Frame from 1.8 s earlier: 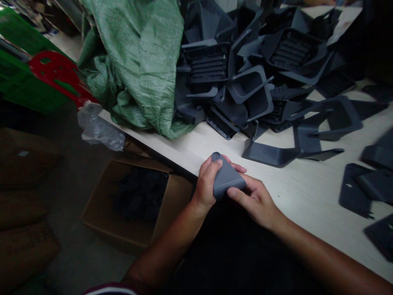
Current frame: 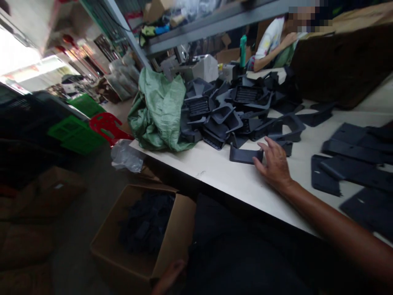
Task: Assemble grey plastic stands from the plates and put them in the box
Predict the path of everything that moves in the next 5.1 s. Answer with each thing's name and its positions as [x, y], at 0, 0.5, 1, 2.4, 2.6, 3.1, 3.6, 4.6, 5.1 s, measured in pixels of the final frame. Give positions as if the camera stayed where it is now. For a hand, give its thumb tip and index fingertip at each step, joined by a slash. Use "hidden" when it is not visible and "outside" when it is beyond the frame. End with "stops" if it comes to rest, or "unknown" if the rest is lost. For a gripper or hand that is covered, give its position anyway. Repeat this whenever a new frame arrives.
grey ribbed U-shaped bracket: [245, 155] [244, 157] [244, 159] [245, 159] [244, 159] [247, 155] [230, 161] [193, 194] [198, 199]
right hand: [255, 159]/[256, 145] [257, 165]/[258, 150] [257, 164]/[259, 153] [258, 165]/[261, 154] [257, 164]/[260, 154] [265, 155]/[264, 153] [266, 156]/[261, 155] [277, 153]/[281, 137] outside

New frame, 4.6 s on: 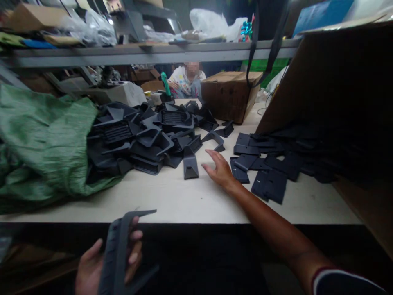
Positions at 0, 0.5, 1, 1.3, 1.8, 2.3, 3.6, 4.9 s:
grey ribbed U-shaped bracket: [117, 254] [125, 258] [135, 262] [130, 273] [145, 252] [150, 243] [149, 239] [152, 245]
flat grey keyhole plate: [273, 186] [273, 186] [250, 169] [251, 164] [201, 192] [199, 196] [160, 232] [165, 250]
right hand: [204, 165]/[204, 151] [269, 168]/[282, 155] [242, 174]/[257, 159] [246, 168]/[263, 149] [206, 201]/[201, 194] [197, 211]/[198, 190] [159, 259]/[151, 231] [150, 255]/[154, 242]

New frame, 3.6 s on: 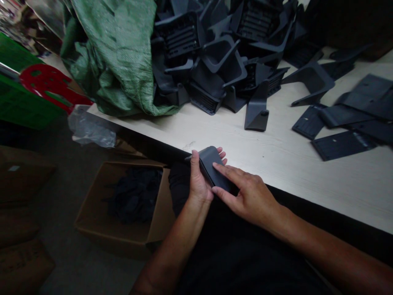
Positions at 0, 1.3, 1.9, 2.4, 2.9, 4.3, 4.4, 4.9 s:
grey ribbed U-shaped bracket: [208, 170] [214, 177] [211, 179] [215, 177] [221, 179] [224, 182] [223, 181] [198, 159]
flat grey keyhole plate: [216, 168] [222, 187] [218, 187] [222, 179] [224, 177] [227, 180] [225, 179] [200, 156]
left hand: [191, 149]/[216, 150] [203, 150]/[206, 154] [198, 147]/[202, 155] [195, 140]/[198, 143] [201, 148]/[207, 162] [204, 161]/[206, 172] [203, 161]/[205, 172] [180, 156]/[184, 165]
right hand: [217, 190]/[211, 165] [215, 186]/[215, 175] [209, 194]/[210, 171] [232, 169]/[230, 177] [227, 158]/[237, 177] [221, 160]/[231, 174] [220, 158]/[231, 171] [217, 163]/[212, 171]

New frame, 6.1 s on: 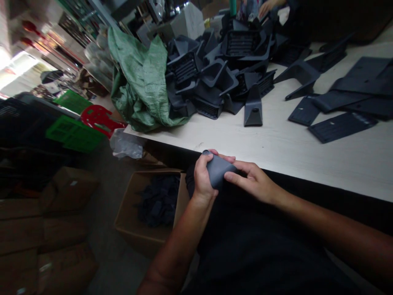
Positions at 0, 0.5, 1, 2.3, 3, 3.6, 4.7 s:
grey ribbed U-shaped bracket: [219, 170] [231, 164] [252, 142] [266, 148] [229, 138] [223, 151] [207, 145]
flat grey keyhole plate: [223, 180] [238, 175] [255, 138] [267, 144] [232, 135] [226, 163] [213, 151]
left hand: [212, 155]/[216, 154] [217, 146]/[221, 146] [232, 126]/[238, 126] [255, 128]/[252, 135] [216, 139]/[219, 139] [219, 133]/[226, 135] [198, 134]/[203, 135]
right hand: [224, 177]/[220, 175] [237, 172]/[231, 166] [264, 127]/[264, 139] [274, 125]/[270, 134] [263, 124]/[255, 142] [231, 156]/[221, 153] [204, 162]/[205, 138]

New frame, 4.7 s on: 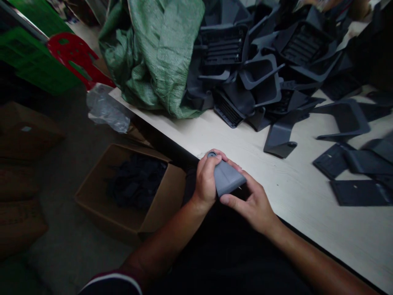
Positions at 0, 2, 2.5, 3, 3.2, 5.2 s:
grey ribbed U-shaped bracket: [282, 135] [282, 135] [282, 135] [269, 146] [247, 157] [198, 167]
right hand: [218, 200]/[225, 164] [224, 163]/[223, 165] [270, 156]/[269, 151] [269, 151]/[265, 153] [261, 153]/[255, 162] [384, 151]/outside

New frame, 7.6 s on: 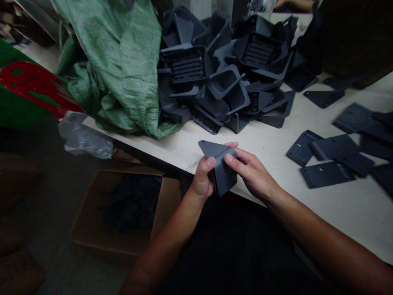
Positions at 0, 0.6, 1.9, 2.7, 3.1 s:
grey ribbed U-shaped bracket: [218, 162] [211, 177] [224, 185] [233, 157] [217, 161]
flat grey keyhole plate: [225, 173] [219, 186] [228, 182] [229, 161] [222, 175]
left hand: [213, 159]/[228, 148] [203, 147]/[204, 152] [207, 152]/[202, 172] [221, 174]/[218, 171] [219, 147]/[223, 146]
right hand: [223, 157]/[219, 160] [211, 183]/[212, 179] [223, 161]/[239, 178] [246, 143]/[230, 155] [224, 176]/[216, 171]

